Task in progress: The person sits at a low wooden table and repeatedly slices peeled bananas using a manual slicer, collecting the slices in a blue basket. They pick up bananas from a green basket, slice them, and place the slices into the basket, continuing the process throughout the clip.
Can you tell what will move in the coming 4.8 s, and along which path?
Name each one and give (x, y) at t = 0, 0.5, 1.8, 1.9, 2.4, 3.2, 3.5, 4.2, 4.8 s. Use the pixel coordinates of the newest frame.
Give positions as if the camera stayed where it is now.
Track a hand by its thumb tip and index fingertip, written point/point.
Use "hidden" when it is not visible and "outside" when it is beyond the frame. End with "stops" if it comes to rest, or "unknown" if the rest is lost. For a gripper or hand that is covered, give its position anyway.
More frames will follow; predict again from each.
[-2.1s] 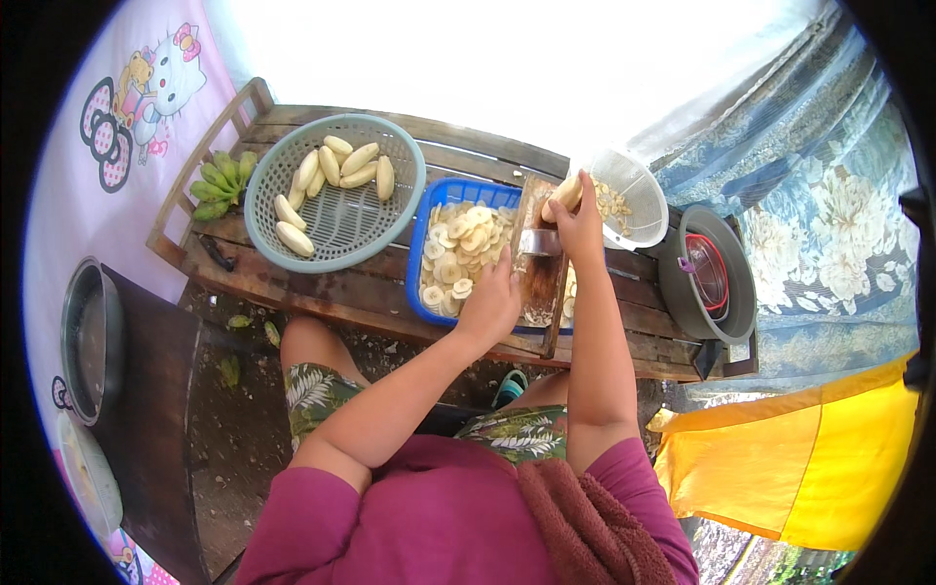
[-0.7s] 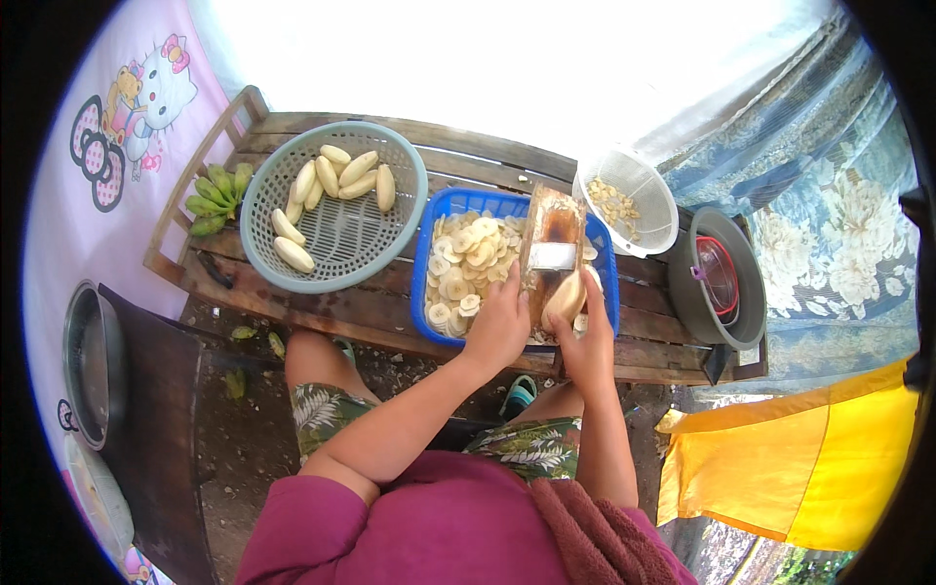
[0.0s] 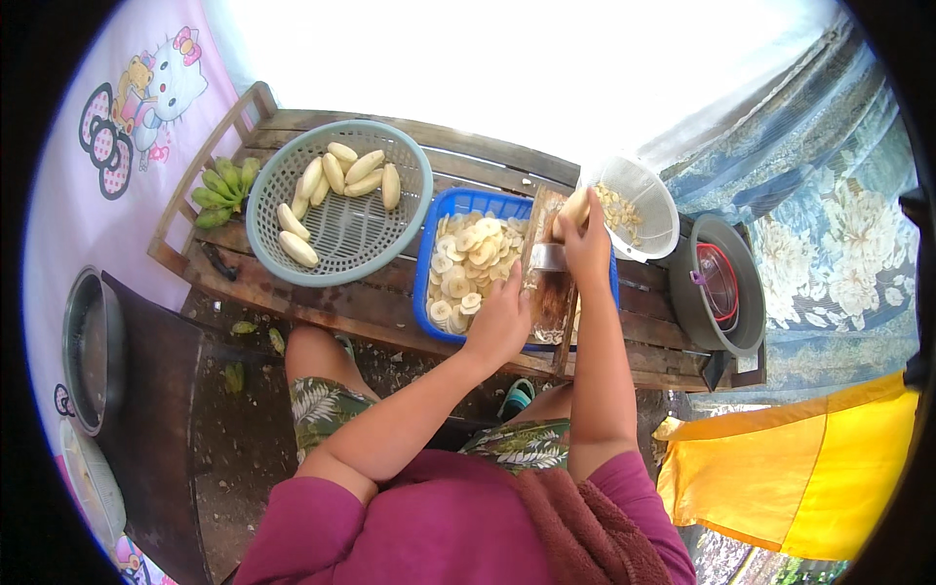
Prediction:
wooden slicer with metal blade: (551, 269) (550, 269) (553, 266) (552, 267) (553, 267) (549, 271) (550, 269) (469, 212) (519, 263)
peeled banana: (572, 211) (565, 231) (552, 294) (552, 296) (555, 291) (567, 210) (554, 288) (493, 152) (543, 214)
left hand: (524, 296)/(513, 262) (525, 297)/(515, 263) (523, 296)/(513, 261) (523, 297)/(513, 261) (524, 297)/(512, 262) (523, 295)/(512, 260) (522, 296)/(512, 259) (433, 223)/(428, 195) (486, 282)/(479, 251)
right hand: (562, 218)/(590, 190) (559, 240)/(584, 203) (553, 291)/(574, 253) (551, 300)/(571, 261) (552, 303)/(573, 266) (558, 228)/(576, 201) (551, 296)/(572, 261) (554, 265)/(560, 242) (545, 226)/(556, 190)

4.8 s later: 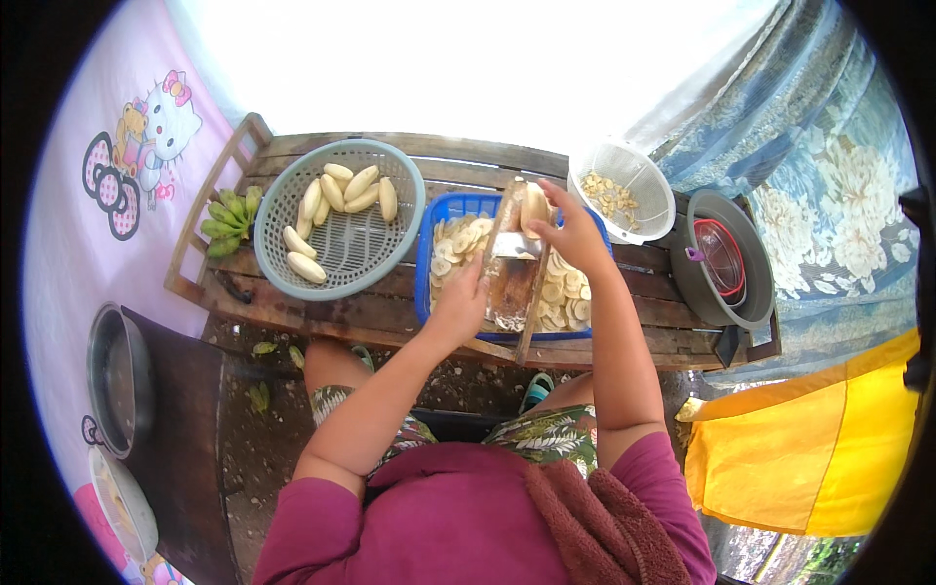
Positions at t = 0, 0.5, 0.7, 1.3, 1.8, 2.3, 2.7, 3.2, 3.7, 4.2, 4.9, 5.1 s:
peeled banana: (534, 209) (540, 216) (541, 216) (541, 213) (536, 253) (524, 288) (531, 206) (524, 229) (517, 239) (514, 244) (518, 207) (516, 307)
right hand: (536, 220)/(544, 184) (537, 245)/(546, 218) (537, 262)/(542, 249) (534, 214)/(555, 189) (542, 281)/(537, 260) (531, 299)/(533, 278) (530, 219)/(536, 207) (516, 238)/(528, 222) (514, 243)/(525, 229) (513, 249)/(521, 235) (514, 219)/(521, 201) (514, 310)/(520, 287)

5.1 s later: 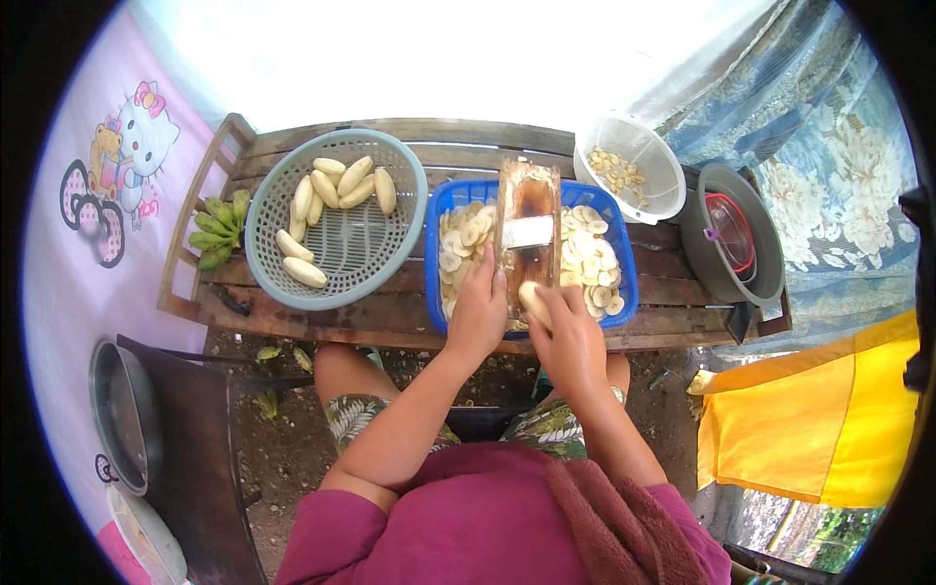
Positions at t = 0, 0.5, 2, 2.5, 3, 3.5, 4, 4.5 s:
wooden slicer with metal blade: (526, 243) (526, 243) (520, 244) (519, 245) (519, 244) (509, 242) (485, 216) (508, 236)
peeled banana: (534, 300) (528, 281) (522, 218) (529, 206) (523, 211) (530, 183) (565, 200) (515, 288)
left hand: (499, 272)/(485, 243) (497, 274)/(484, 245) (493, 270)/(480, 240) (492, 271)/(480, 240) (492, 272)/(480, 240) (477, 263)/(463, 235) (450, 238)/(441, 215) (485, 271)/(467, 239)
right hand: (532, 303)/(537, 278) (528, 288)/(534, 264) (523, 231)/(528, 220) (529, 217)/(535, 208) (524, 224)/(529, 210) (534, 180)/(535, 173) (568, 199)/(564, 196) (518, 297)/(519, 275)

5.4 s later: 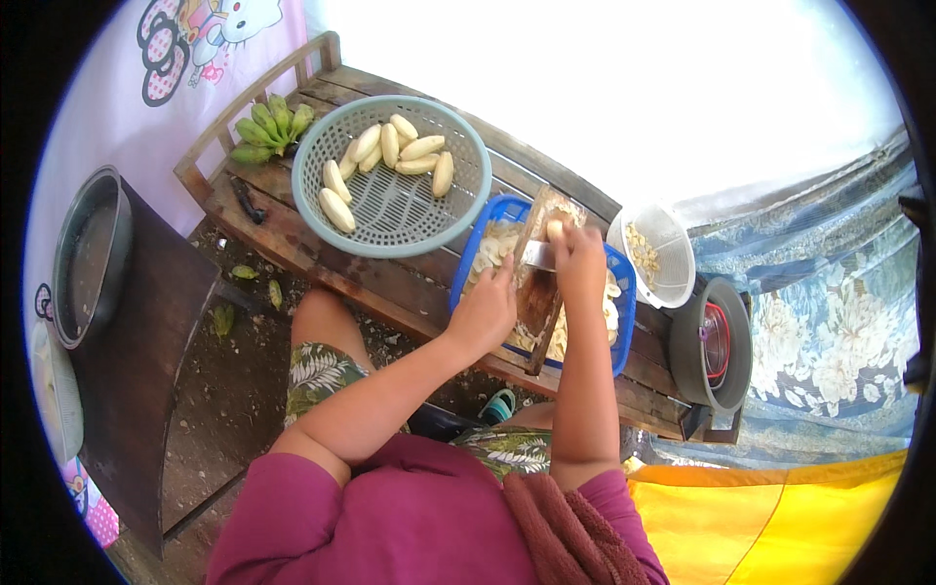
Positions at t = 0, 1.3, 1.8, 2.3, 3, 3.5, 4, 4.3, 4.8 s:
wooden slicer with metal blade: (543, 266) (543, 267) (543, 268) (541, 268) (538, 266) (539, 266) (539, 268) (536, 265) (571, 228)
peeled banana: (556, 230) (534, 307) (532, 314) (535, 310) (539, 262) (534, 278) (526, 299) (555, 218) (626, 175)
left hand: (512, 288)/(505, 257) (510, 290)/(506, 257) (511, 288)/(506, 255) (509, 287)/(502, 258) (504, 286)/(501, 255) (505, 284)/(501, 255) (504, 288)/(500, 258) (505, 276)/(503, 246) (539, 226)/(537, 198)
right hand: (557, 239)/(563, 233) (540, 309)/(544, 300) (539, 325)/(540, 300) (543, 319)/(544, 295) (545, 271)/(549, 257) (540, 287)/(544, 268) (536, 306)/(539, 288) (556, 224)/(563, 213) (626, 183)/(634, 173)

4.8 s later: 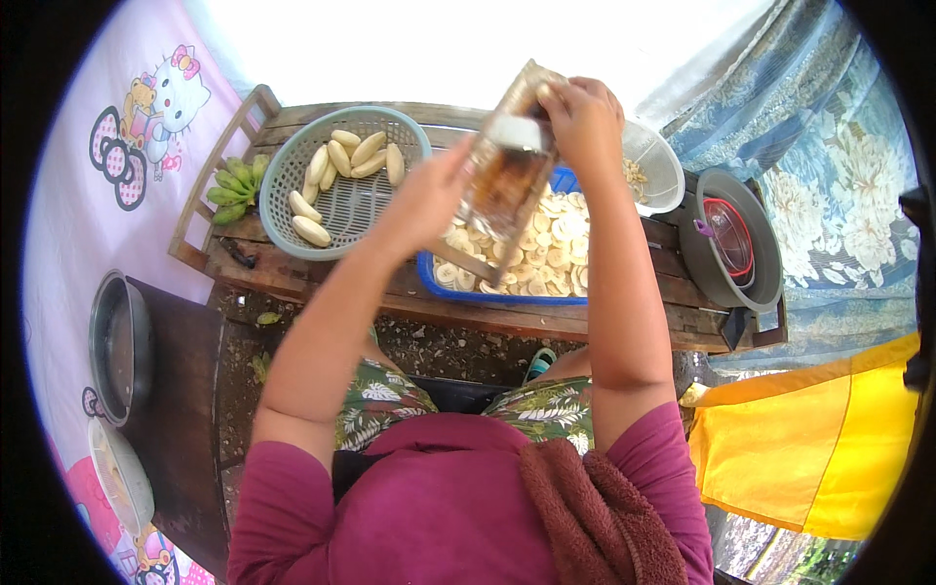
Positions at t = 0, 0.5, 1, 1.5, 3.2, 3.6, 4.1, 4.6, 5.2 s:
wooden slicer with metal blade: (509, 164) (545, 228) stops
peeled banana: (546, 94) (536, 275) (550, 256) (553, 237) (551, 263) (560, 227) (561, 221) hidden hidden
left hand: (471, 173)/(467, 150) (516, 251)/(510, 224) stops
right hand: (547, 100)/(554, 89) (544, 282)/(544, 268) (557, 263)/(553, 247) (556, 245)/(557, 228) (552, 255)/(557, 237) (557, 233)/(562, 218) (556, 223)/(562, 212) (555, 219)/(562, 212) (555, 238)/(560, 232)

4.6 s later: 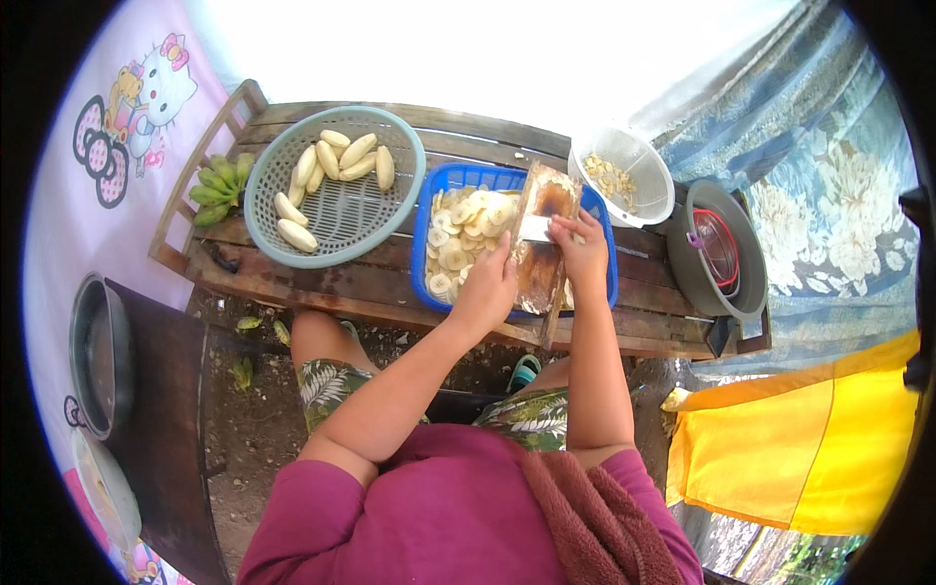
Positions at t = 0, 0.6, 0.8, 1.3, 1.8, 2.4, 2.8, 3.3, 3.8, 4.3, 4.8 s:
wooden slicer with metal blade: (541, 241) (541, 240) (542, 240) (542, 241) (533, 237) (533, 237) (533, 237) (507, 218) (442, 161) (435, 160) (405, 153)
peeled banana: (297, 235) (297, 235) (297, 235) (297, 235) (297, 235) (309, 225) (514, 209) (616, 244) (542, 246) (554, 203) (502, 173)
left hand: (511, 262)/(505, 232) (513, 262)/(505, 234) (513, 265)/(505, 238) (510, 263)/(505, 232) (504, 247)/(492, 224) (318, 233)/(326, 220) (510, 205)/(497, 177) (482, 223)/(476, 201) (408, 171)/(415, 165) (402, 173)/(412, 167) (365, 167)/(383, 159)
right hand: (548, 228)/(555, 221) (548, 248)/(553, 242) (549, 254)/(554, 248) (562, 189)/(575, 180) (644, 145)/(645, 141) (621, 195)/(619, 185) (496, 237)/(531, 177) (606, 241)/(636, 221) (532, 261)/(548, 227) (542, 213)/(567, 186) (488, 183)/(520, 155)

